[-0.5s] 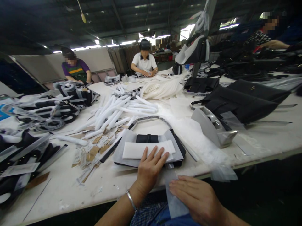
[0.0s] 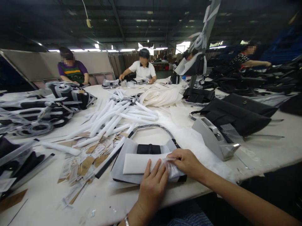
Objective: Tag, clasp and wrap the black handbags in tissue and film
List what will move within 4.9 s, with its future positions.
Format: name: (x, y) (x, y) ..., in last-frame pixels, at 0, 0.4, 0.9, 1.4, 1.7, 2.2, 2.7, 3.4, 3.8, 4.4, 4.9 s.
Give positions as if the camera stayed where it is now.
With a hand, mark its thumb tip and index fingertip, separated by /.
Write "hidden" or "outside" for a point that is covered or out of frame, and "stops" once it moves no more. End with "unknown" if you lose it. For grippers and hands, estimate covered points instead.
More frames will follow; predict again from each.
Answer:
translucent tissue strip: (172, 167) (172, 164) (172, 158) (171, 160) (170, 160) (171, 160) (171, 160) (171, 163) (170, 161) stops
left hand: (166, 177)/(169, 170) (164, 176)/(171, 169) (165, 179)/(172, 171) (161, 176)/(171, 170) (159, 175)/(170, 171) (160, 176)/(169, 171) (159, 176)/(170, 171) (167, 178)/(171, 171) (167, 172)/(170, 173) stops
right hand: (170, 158)/(166, 161) (167, 157)/(167, 157) (174, 149)/(170, 145) (221, 132)/(224, 139) (239, 127)/(227, 134) (256, 158)/(242, 159) (257, 157)/(251, 156) (167, 160)/(171, 156) (166, 158)/(167, 149) (160, 142)/(161, 141) (163, 157)/(158, 148)

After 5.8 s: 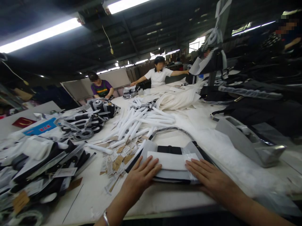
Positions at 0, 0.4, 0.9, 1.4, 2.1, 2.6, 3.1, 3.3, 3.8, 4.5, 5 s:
black handbag with white padding: (170, 161) (170, 160) (175, 161) (173, 157) (174, 157) (176, 153) (201, 159) (199, 162) (195, 164) stops
translucent tissue strip: (191, 160) (192, 160) (193, 152) (188, 143) (185, 137) (189, 133) (225, 155) (225, 158) (224, 168) stops
translucent tissue strip: hidden hidden hidden hidden (231, 161) (193, 185) (195, 150) (196, 138) (179, 136) (172, 132) (177, 153)
left hand: (154, 175)/(161, 166) (152, 173)/(160, 162) (161, 181)/(168, 167) (163, 179)/(168, 169) (158, 174)/(160, 161) (160, 171)/(163, 158) (183, 181)/(191, 178) (185, 183)/(193, 181) stops
right hand: (198, 178)/(185, 167) (202, 185)/(187, 177) (191, 189)/(191, 191) (188, 187)/(187, 187) (212, 171)/(212, 155) (188, 187)/(182, 165) (210, 182)/(199, 173) (189, 143)/(185, 140) (180, 136)/(182, 134) (173, 128)/(173, 126) (180, 155)/(174, 131)

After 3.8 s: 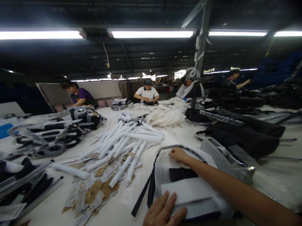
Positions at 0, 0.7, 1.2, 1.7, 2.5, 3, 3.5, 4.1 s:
black handbag with white padding: (188, 189) (188, 189) (188, 189) (188, 189) (194, 190) (199, 188) (196, 187) (193, 186)
translucent tissue strip: (217, 195) (217, 195) (217, 195) (217, 195) (216, 185) (219, 186) (216, 185) (217, 189)
translucent tissue strip: (168, 154) (162, 150) (170, 176) (179, 207) (175, 193) (176, 192) outside outside
left hand: (176, 212)/(184, 208) (178, 213)/(184, 209) (177, 215)/(185, 208) (166, 209)/(171, 201) (174, 213)/(178, 200) (177, 222)/(174, 193) (174, 209)/(179, 199) (175, 211)/(182, 200)
right hand: (168, 154)/(170, 152) (163, 146)/(163, 143) (173, 178)/(166, 150) outside (185, 215)/(177, 203) (188, 206)/(178, 203) (194, 215)/(182, 206) outside

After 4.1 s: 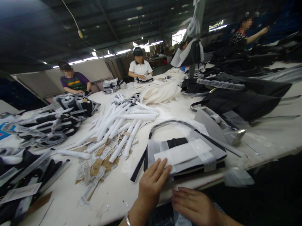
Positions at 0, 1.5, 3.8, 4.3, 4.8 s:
translucent tissue strip: (179, 207) (169, 167) hidden hidden hidden
left hand: (164, 175)/(171, 167) (160, 175)/(166, 174) unknown
right hand: (182, 209)/(173, 206) (165, 159)/(170, 160) (275, 139)/(256, 140) (257, 143)/(251, 145) (227, 155)/(223, 154)

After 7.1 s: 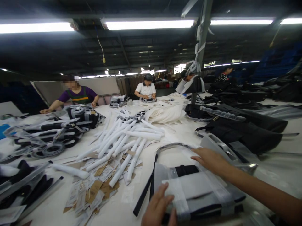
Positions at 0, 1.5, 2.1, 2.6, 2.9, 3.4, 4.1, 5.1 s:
black handbag with white padding: (193, 188) hidden hidden hidden hidden (188, 176) (211, 188) (195, 178)
coiled strap wrapped in film: hidden (127, 121) (129, 123) (124, 117) (133, 128) (166, 143) (185, 144) (164, 132)
left hand: (167, 206)/(170, 196) (129, 123)/(127, 121) (133, 122)/(132, 120) (127, 115)/(125, 114) (135, 123)/(135, 124) (174, 146)/(174, 136) (190, 138)/(181, 138) (161, 125)/(156, 129)

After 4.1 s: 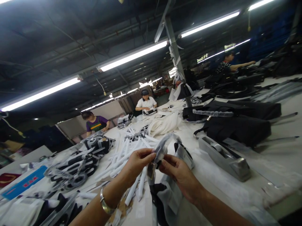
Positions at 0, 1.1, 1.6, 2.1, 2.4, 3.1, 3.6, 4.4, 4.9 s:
black handbag with white padding: (172, 188) (169, 184) (162, 182) (155, 180) (147, 187) (149, 202) (148, 189) (145, 201) (149, 197)
coiled strap wrapped in film: (159, 158) (148, 150) (147, 158) (145, 166) (142, 167) (146, 168) (143, 162) (144, 165) (144, 161)
brown cardboard strip: hidden hidden hidden (256, 171) (257, 151) (159, 174) (153, 176) (153, 170) (138, 171)
left hand: (159, 154)/(159, 153) (143, 147)/(144, 149) unknown
right hand: (162, 159)/(157, 156) (199, 176)/(195, 174) (259, 172)/(256, 172) (260, 172)/(259, 176) (264, 159)/(262, 162) (147, 171)/(151, 179) (139, 166)/(143, 176) (149, 162)/(146, 170) (139, 172)/(139, 172)

